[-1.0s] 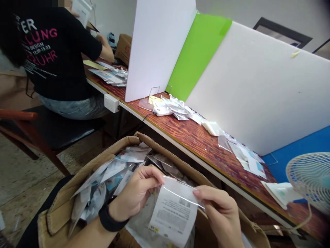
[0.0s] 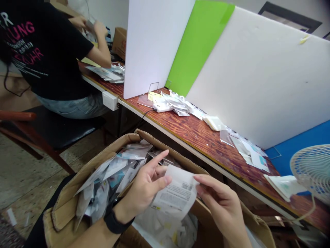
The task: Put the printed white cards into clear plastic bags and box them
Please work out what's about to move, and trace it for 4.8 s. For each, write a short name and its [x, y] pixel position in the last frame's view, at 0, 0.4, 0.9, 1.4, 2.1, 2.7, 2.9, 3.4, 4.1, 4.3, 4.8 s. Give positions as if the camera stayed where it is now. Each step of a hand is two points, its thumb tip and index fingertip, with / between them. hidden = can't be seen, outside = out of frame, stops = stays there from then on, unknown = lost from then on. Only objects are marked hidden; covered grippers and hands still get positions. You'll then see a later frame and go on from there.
printed white card in clear bag: [176, 192] [177, 205] [173, 197] [173, 199] hidden hidden hidden hidden hidden hidden hidden
printed white card in clear bag: hidden hidden hidden hidden hidden hidden hidden [177, 115] [174, 191] [171, 192] [168, 193]
thin white adhesive backing strip: hidden hidden hidden hidden hidden hidden hidden hidden [188, 160] [185, 158] [184, 166]
left hand: [170, 175]/[170, 155] [171, 173]/[170, 161] [177, 179]/[162, 154] [161, 162]/[164, 152] [142, 149]/[147, 145] [152, 160]/[154, 151] [153, 159]/[152, 151] [153, 154]/[146, 148] [173, 165]/[178, 166] [171, 161]/[175, 162] [172, 164]/[178, 164]
right hand: [199, 189]/[195, 179] [188, 180]/[181, 182] [181, 181]/[176, 185] [195, 186]/[182, 176] [187, 168]/[182, 162] [171, 120]/[174, 117] [171, 118]/[174, 115] [181, 115]/[182, 115] [191, 172]/[186, 169] [184, 174]/[179, 170] [184, 176]/[180, 166]

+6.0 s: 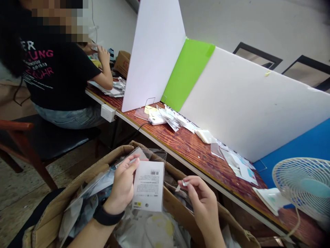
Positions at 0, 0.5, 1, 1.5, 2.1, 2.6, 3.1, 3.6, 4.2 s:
printed white card in clear bag: [149, 185] [150, 185] [171, 215] [169, 221] [169, 207] [169, 208] [169, 215] [187, 193] hidden
left hand: [142, 159]/[138, 156] [143, 159]/[141, 157] [164, 180]/[166, 179] [157, 188]/[159, 192] [159, 184]/[162, 174] [169, 187]/[170, 184] [164, 182]/[172, 183] [154, 172]/[153, 157] [154, 177]/[157, 182]
right hand: [189, 185]/[186, 190] [170, 205]/[166, 217] [185, 186]/[182, 183] [194, 203]/[187, 200] [189, 193]/[186, 188] [171, 189]/[172, 194] [182, 194]/[172, 196] [202, 185]/[198, 180] [194, 177]/[189, 173]

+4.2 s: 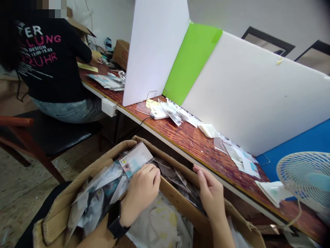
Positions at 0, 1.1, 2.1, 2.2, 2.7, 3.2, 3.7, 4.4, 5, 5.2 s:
printed white card in clear bag: hidden [175, 119] [159, 170] [167, 184] [172, 199] [171, 205] [178, 213] [165, 203] [155, 181] [163, 193]
thin white adhesive backing strip: hidden hidden [160, 135] [176, 151] [187, 169] [185, 171] [183, 182] [211, 180] hidden hidden
left hand: [158, 171]/[161, 176] [152, 172]/[157, 174] [155, 160]/[160, 155] [166, 172]/[170, 168] [178, 186]/[182, 184] [172, 177]/[179, 178] [177, 195]/[183, 189] [160, 173]/[162, 164] [145, 158]/[142, 151] [154, 164]/[153, 157]
right hand: [199, 172]/[193, 168] [172, 129]/[174, 125] [189, 185]/[183, 178] [191, 185]/[189, 174] [184, 187]/[180, 183] [183, 186]/[178, 181] [188, 192]/[183, 187] [229, 186]/[231, 187] [169, 223]/[173, 241] [185, 189]/[181, 189]

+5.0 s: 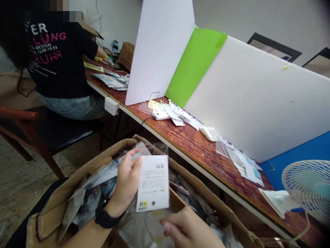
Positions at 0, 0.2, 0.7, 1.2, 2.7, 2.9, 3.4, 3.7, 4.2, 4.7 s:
printed white card in clear bag: [153, 181] [161, 194] [171, 217] [172, 221] [179, 222] [208, 183] hidden hidden hidden hidden
printed white card in clear bag: hidden hidden hidden hidden hidden hidden [177, 121] [177, 121] [173, 119] [174, 153]
left hand: [144, 156]/[142, 150] [153, 164]/[152, 156] [164, 180]/[168, 175] [159, 187]/[163, 193] [167, 184]/[170, 172] [155, 169]/[158, 160] [158, 170]/[164, 167] [153, 167]/[162, 169] [153, 170]/[161, 171] [144, 156]/[152, 153]
right hand: [165, 225]/[168, 245] [184, 190]/[179, 190] [189, 191]/[184, 184] [198, 212]/[193, 207] [194, 196]/[187, 185] [226, 191]/[231, 190] [200, 175]/[196, 169] [177, 144]/[176, 144] [170, 127]/[172, 124] [196, 147]/[197, 146]

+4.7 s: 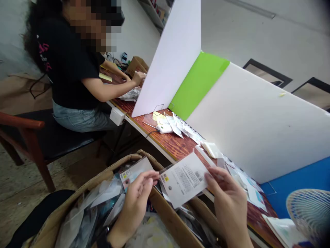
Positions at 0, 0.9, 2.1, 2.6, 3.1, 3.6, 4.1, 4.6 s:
printed white card in clear bag: [186, 179] [174, 228] [182, 241] [182, 245] [163, 218] [162, 207] [175, 235] outside
thin white adhesive backing strip: hidden [186, 188] hidden [193, 213] [229, 242] hidden hidden hidden
left hand: [153, 178]/[160, 175] [173, 194]/[176, 205] [178, 223]/[189, 208] [180, 225]/[190, 210] [158, 185]/[156, 176] [153, 181]/[152, 173] [170, 200]/[172, 200] [168, 204]/[170, 196]
right hand: [207, 173]/[207, 171] [187, 209]/[183, 199] [190, 217]/[187, 214] [197, 213]/[196, 219] [232, 218]/[230, 221] [181, 246]/outside [194, 215]/[188, 211] [198, 228]/[195, 226]

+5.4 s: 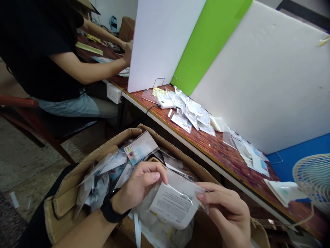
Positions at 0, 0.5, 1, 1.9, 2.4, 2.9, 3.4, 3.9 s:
printed white card in clear bag: [176, 200] [172, 191] [176, 199] [179, 202] [183, 169] hidden hidden hidden
printed white card in clear bag: [181, 123] [181, 123] [181, 123] [181, 123] [181, 123] [181, 123] [181, 115] hidden
left hand: [160, 176]/[164, 184] [168, 173]/[162, 173] [169, 172]/[167, 170] [168, 166]/[170, 151] [163, 167]/[171, 160] [161, 161]/[165, 167] [161, 162]/[167, 155] unknown
right hand: [206, 200]/[199, 200] [209, 201]/[197, 201] [194, 184]/[186, 185] [202, 185]/[189, 180] [218, 171]/[211, 159] [180, 133]/[179, 132] [198, 132]/[197, 133] [183, 179]/[186, 165]

